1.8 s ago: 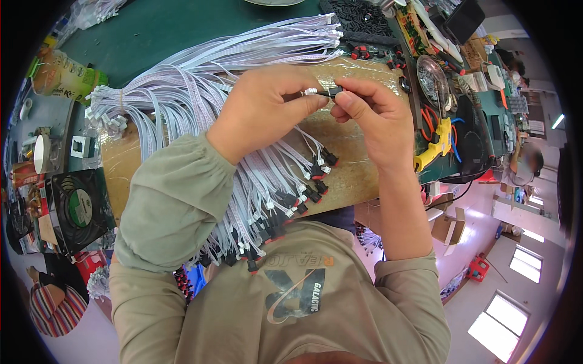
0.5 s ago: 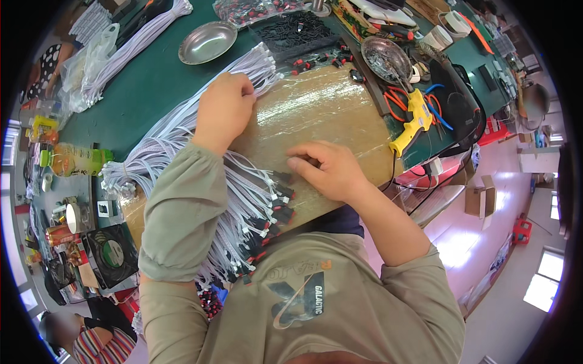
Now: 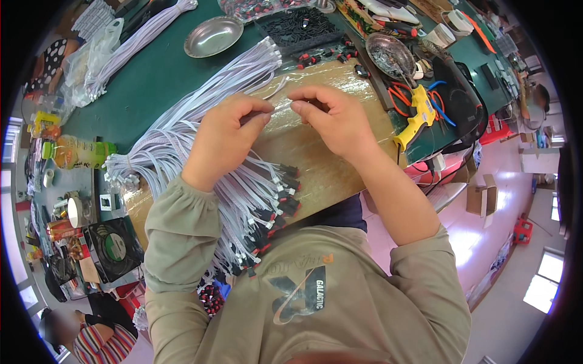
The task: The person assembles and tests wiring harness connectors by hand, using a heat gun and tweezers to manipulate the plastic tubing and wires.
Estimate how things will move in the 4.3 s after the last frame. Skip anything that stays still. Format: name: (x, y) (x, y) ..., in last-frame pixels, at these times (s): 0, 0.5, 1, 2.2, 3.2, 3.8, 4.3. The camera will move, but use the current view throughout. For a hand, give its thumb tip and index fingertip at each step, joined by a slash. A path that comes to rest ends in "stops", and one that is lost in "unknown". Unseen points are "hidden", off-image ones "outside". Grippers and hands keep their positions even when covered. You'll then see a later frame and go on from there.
white ribbon cable with connectors: (271, 95) (272, 99) (264, 123) (254, 106) (248, 106) stops
black heat-shrink tube piece: hidden hidden hidden hidden hidden (258, 77) (257, 91)
left hand: (264, 118)/(266, 106) (268, 125)/(268, 116) (271, 129)/(272, 124) (253, 106)/(256, 103) (249, 106)/(247, 104) stops
right hand: (296, 108)/(292, 95) (295, 106)/(292, 100) (276, 113)/(271, 106) (299, 33)/(306, 24) (306, 23)/(305, 19) (267, 74)/(261, 69) (265, 87)/(264, 84)

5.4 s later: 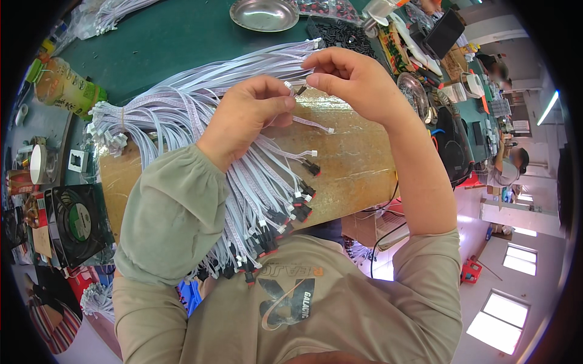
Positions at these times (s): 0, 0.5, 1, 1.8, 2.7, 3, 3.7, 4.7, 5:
black and red push-button switch: hidden hidden (343, 73) (339, 100) (321, 106) (321, 106) (316, 103) (304, 104) (299, 100)
left hand: (293, 98)/(289, 95) (298, 104)/(294, 103) (299, 110)/(296, 104) (298, 104)/(297, 105) (300, 106)/(300, 108) (301, 107)/(300, 109) (296, 102)/(295, 104) (292, 106)/(289, 109) (289, 104)/(286, 108)
right hand: (313, 85)/(306, 77) (315, 95)/(314, 88) (347, 80)/(350, 66) (349, 104)/(341, 90) (328, 106)/(320, 101) (329, 107)/(319, 102) (322, 103)/(314, 94) (309, 107)/(304, 94) (342, 113)/(338, 98)

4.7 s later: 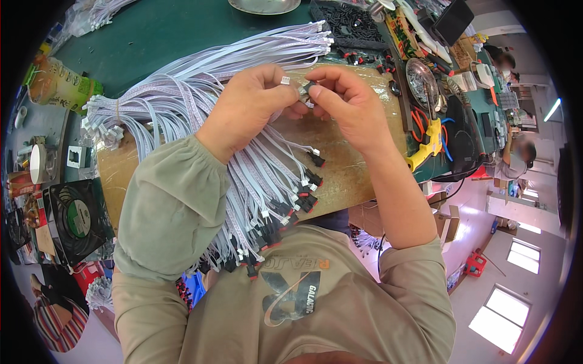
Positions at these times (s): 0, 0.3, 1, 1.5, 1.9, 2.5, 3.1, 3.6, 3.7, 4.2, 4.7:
yellow soldering gun: (434, 135) (434, 135) (435, 135) (454, 140) (396, 162) (396, 160) (397, 167) (392, 165) (392, 165) (409, 173) (448, 132)
black and red push-button switch: (309, 88) (303, 84) (299, 82) (293, 79) (299, 75) (299, 74) (298, 74) (299, 73) (299, 73) (299, 72) (296, 77)
white ribbon cable with connectors: (291, 92) (285, 89) (275, 95) stops
left hand: (295, 90)/(292, 93) (293, 88)/(289, 93) (287, 82)/(279, 90) (276, 79)/(276, 86) (283, 79)/(282, 88) (285, 76)/(285, 85) (287, 75)/(285, 82) (289, 77)/(289, 81) (289, 77)/(289, 81) (289, 74)/(288, 80) (282, 78)/(279, 86)
right hand: (314, 91)/(309, 78) (349, 97)/(345, 82) (425, 145)/(423, 164) (421, 163)/(426, 130) (370, 196)/(371, 164) (369, 190)/(371, 163) (370, 197)/(374, 159) (364, 189)/(370, 163) (366, 188)/(372, 165) (382, 200)/(382, 157) (454, 140)/(443, 136)

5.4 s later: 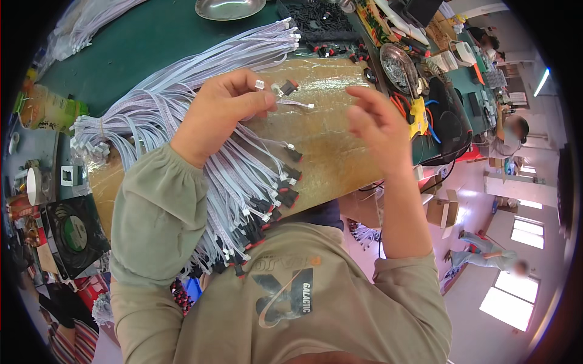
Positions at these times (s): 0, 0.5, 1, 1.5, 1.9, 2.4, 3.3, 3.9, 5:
black and red push-button switch: (289, 87) (303, 83) (291, 85) (283, 88) (299, 87) (293, 92) (290, 97) (311, 136) (306, 135)
white ribbon cable with connectors: (267, 95) (273, 90) (263, 90) (254, 91) (272, 88) (268, 93) (273, 98) (271, 134) (275, 134)
white ribbon cable with connectors: hidden hidden hidden hidden hidden hidden hidden (268, 98) (294, 98)
black heat-shrink tube piece: hidden hidden (276, 93) (273, 94) (288, 93) (281, 96) (283, 101) hidden hidden
left hand: (270, 95)/(268, 98) (276, 106)/(274, 101) (276, 104)/(277, 101) (274, 107)/(274, 98) (271, 102)/(269, 92) (272, 104)/(269, 96) (277, 107)/(272, 101) (268, 82)/(264, 73) (285, 103)/(286, 95)
right hand: (350, 112)/(348, 97) (313, 85)/(306, 77) (301, 89)/(297, 82) (296, 91)/(293, 83) (307, 90)/(305, 84) (301, 98)/(299, 89) (298, 106)/(295, 96) (311, 140)/(312, 128) (311, 94)/(308, 86)

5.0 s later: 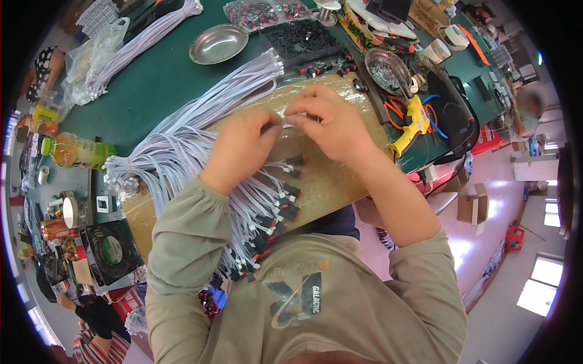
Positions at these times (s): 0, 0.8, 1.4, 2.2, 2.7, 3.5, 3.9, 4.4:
white ribbon cable with connectors: (282, 125) (252, 119) (253, 118) (254, 116) (256, 114) (258, 112) (270, 129) (259, 124)
black heat-shrink tube piece: hidden hidden (285, 40) (261, 104) (263, 106) (261, 113) (267, 131) hidden
left hand: (276, 131)/(277, 123) (258, 117)/(256, 114) unknown
right hand: (296, 119)/(292, 112) (293, 50)/(287, 47) (287, 43)/(290, 37) (266, 99)/(263, 93) (273, 95)/(270, 89) (269, 112)/(266, 107) (278, 129)/(275, 127) (302, 73)/(308, 64)

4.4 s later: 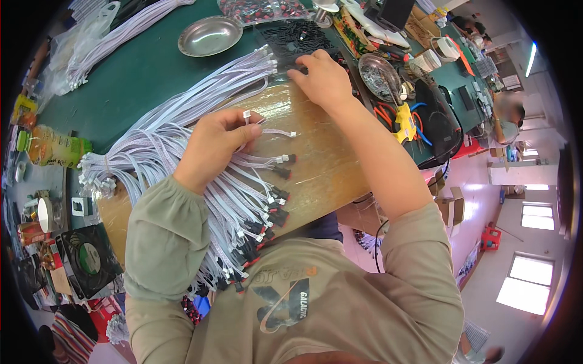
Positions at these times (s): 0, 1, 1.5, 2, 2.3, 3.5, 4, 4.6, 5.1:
yellow soldering gun: (404, 123) (404, 123) (404, 123) (404, 123) (404, 123) (424, 118) (382, 132) (346, 159) (344, 159)
black and red push-button switch: (302, 69) (275, 111) (274, 112) (271, 113) (264, 117) (255, 105) (251, 105) stops
white ribbon cable with connectors: (249, 123) (245, 117) (245, 117) (245, 118) (241, 121) (233, 124) stops
left hand: (257, 130)/(259, 123) (256, 119)/(258, 118) (255, 119)/(257, 118) (255, 118)/(253, 120) (253, 123)/(252, 125) (242, 112)/(242, 117) stops
right hand: (293, 72)/(300, 64) (282, 110)/(278, 103) (280, 116)/(276, 106) (279, 119)/(273, 110) (276, 122)/(268, 114) (415, 135)/(414, 139) (358, 170)/(361, 134) (336, 194)/(334, 160) (334, 193)/(333, 162)

